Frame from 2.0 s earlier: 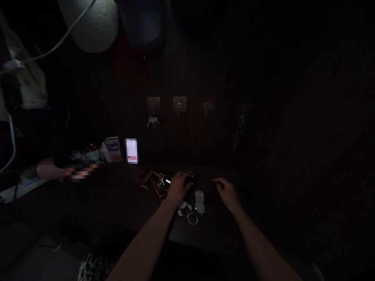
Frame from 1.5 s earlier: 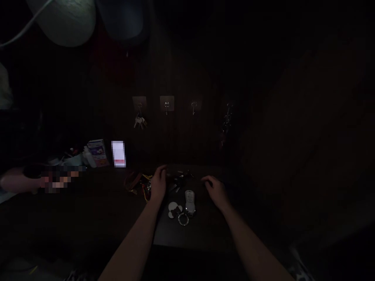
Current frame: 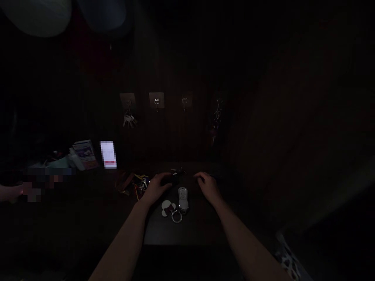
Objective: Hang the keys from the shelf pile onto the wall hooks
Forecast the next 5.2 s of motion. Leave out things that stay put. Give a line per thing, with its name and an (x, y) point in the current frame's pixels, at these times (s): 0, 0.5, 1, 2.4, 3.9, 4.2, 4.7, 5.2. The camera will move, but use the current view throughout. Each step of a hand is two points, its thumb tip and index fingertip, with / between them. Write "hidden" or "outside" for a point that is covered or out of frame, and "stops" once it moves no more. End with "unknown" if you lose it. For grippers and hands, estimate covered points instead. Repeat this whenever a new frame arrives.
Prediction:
black car key with metal clasp: (178, 170) (178, 170) (178, 170) (182, 178) (182, 175) (187, 175) (187, 173) (200, 157)
left hand: (172, 185)/(173, 175) (161, 178)/(165, 173) (170, 178)/(170, 179) (181, 182)/(183, 177) (181, 184)/(181, 177) (176, 175)/(178, 167) (181, 177)/(184, 173) (169, 172)/(172, 172)
right hand: (199, 178)/(193, 179) (199, 179)/(193, 178) (188, 183)/(186, 173) (186, 180)/(182, 179) (182, 177)/(182, 175) (190, 170)/(189, 170) (195, 168)/(196, 169) (198, 144)/(198, 145)

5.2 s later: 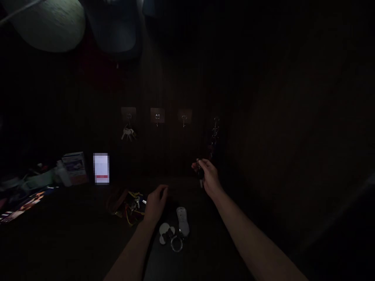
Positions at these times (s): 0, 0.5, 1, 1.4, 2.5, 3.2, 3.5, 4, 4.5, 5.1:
black car key with metal clasp: (200, 173) (184, 141) stops
key with dark blue fob: hidden hidden hidden hidden (171, 202) (171, 202) (171, 202) (179, 197) (180, 194) (186, 194)
left hand: (167, 190)/(170, 189) (168, 190)/(171, 190) (168, 190)/(171, 190) (165, 187)/(168, 187) (155, 185)/(156, 189) (159, 190)/(162, 189) (164, 201)/(171, 196) (165, 198)/(166, 196) (169, 193)/(170, 193) (175, 195)/(174, 192)
right hand: (198, 160)/(198, 161) (184, 128)/(184, 130) (182, 133)/(183, 137) (188, 146)/(185, 148) (179, 196)/(170, 205) (181, 191)/(173, 196) (182, 191)/(175, 195) (181, 191)/(175, 197) (179, 200)/(175, 193) (180, 193)/(178, 194)

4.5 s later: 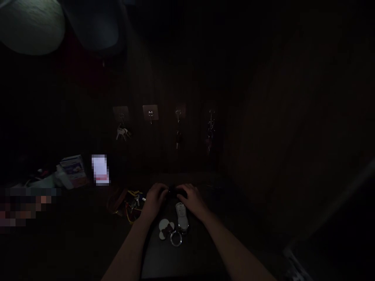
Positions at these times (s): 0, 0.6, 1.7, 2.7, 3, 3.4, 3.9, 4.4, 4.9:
key with dark blue fob: (172, 191) (176, 191) (175, 187) (175, 189) (175, 188) (184, 186) (185, 177) (180, 148) (179, 129)
left hand: (167, 190)/(168, 190) (172, 191)/(172, 188) (177, 194)/(176, 181) (170, 187)/(175, 186) (169, 186)/(173, 181) (166, 184)/(166, 180) (160, 182)/(161, 180) stops
right hand: (178, 196)/(174, 190) (178, 189)/(176, 190) (181, 181)/(182, 182) (182, 181)/(180, 180) (184, 179)/(183, 179) (187, 178)/(186, 178) (187, 167)/(186, 169) (184, 141)/(184, 143) (179, 119)/(179, 120)

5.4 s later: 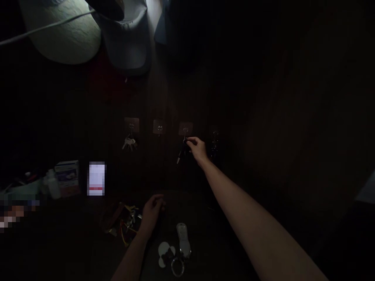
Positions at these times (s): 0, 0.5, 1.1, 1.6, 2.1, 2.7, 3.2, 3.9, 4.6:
key ring with white fob and round tags: (177, 251) (177, 251) (177, 251) (177, 254) (173, 252) (183, 214) (183, 210) (183, 225) (185, 229)
left hand: (163, 199)/(163, 197) (164, 199)/(164, 197) (166, 200)/(165, 198) (169, 202)/(167, 200) (170, 202)/(168, 200) (173, 207)/(174, 205) (177, 216)/(179, 208) (175, 215)/(179, 205) (176, 211)/(178, 212)
right hand: (188, 142)/(186, 140) (197, 163)/(195, 160) (194, 207)/(191, 205) (180, 232)/(178, 228) (179, 230)/(178, 224) (193, 209)/(194, 210) (194, 214)/(184, 209) (187, 210)/(182, 208) (183, 210)/(181, 211)

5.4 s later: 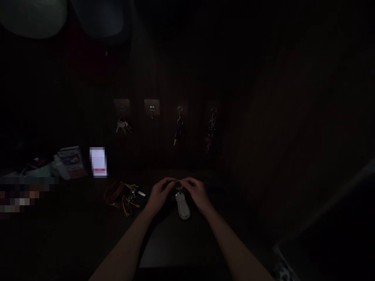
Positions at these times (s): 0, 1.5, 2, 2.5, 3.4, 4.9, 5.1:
key ring with white fob and round tags: (182, 201) (182, 177) (181, 148) (182, 134) stops
left hand: (175, 182)/(177, 182) (162, 177)/(164, 179) (163, 177)/(165, 181) (164, 177)/(165, 181) (164, 176)/(165, 180) (166, 178)/(167, 182) (167, 179)/(167, 182)
right hand: (181, 181)/(180, 184) (188, 167)/(187, 170) (187, 135)/(185, 138) (186, 117)/(184, 119) (183, 118)/(182, 121) (217, 177)/(210, 173) (218, 187)/(208, 179)

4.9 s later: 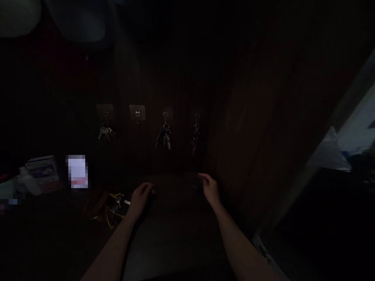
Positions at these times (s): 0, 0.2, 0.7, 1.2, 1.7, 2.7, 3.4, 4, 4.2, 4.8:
dark blue key pouch: (195, 186) (197, 187) (174, 192) (170, 196) (168, 195) (169, 192) (171, 192) (171, 192) (172, 192) (176, 191)
left hand: (154, 184)/(155, 188) (154, 184)/(155, 188) (162, 194)/(166, 191) (165, 202)/(168, 195) (164, 193)/(166, 190) (165, 189)/(169, 186) (169, 194)/(172, 194) (168, 192)/(172, 194) (166, 190)/(171, 197) (162, 187)/(168, 194)
right hand: (203, 179)/(197, 175) (204, 188)/(195, 181) (180, 188)/(174, 181) (178, 193)/(172, 193) (172, 195)/(168, 192) (174, 187)/(174, 190) (177, 182)/(176, 186) (178, 184)/(174, 181) (177, 184)/(174, 182) (182, 180)/(180, 179)

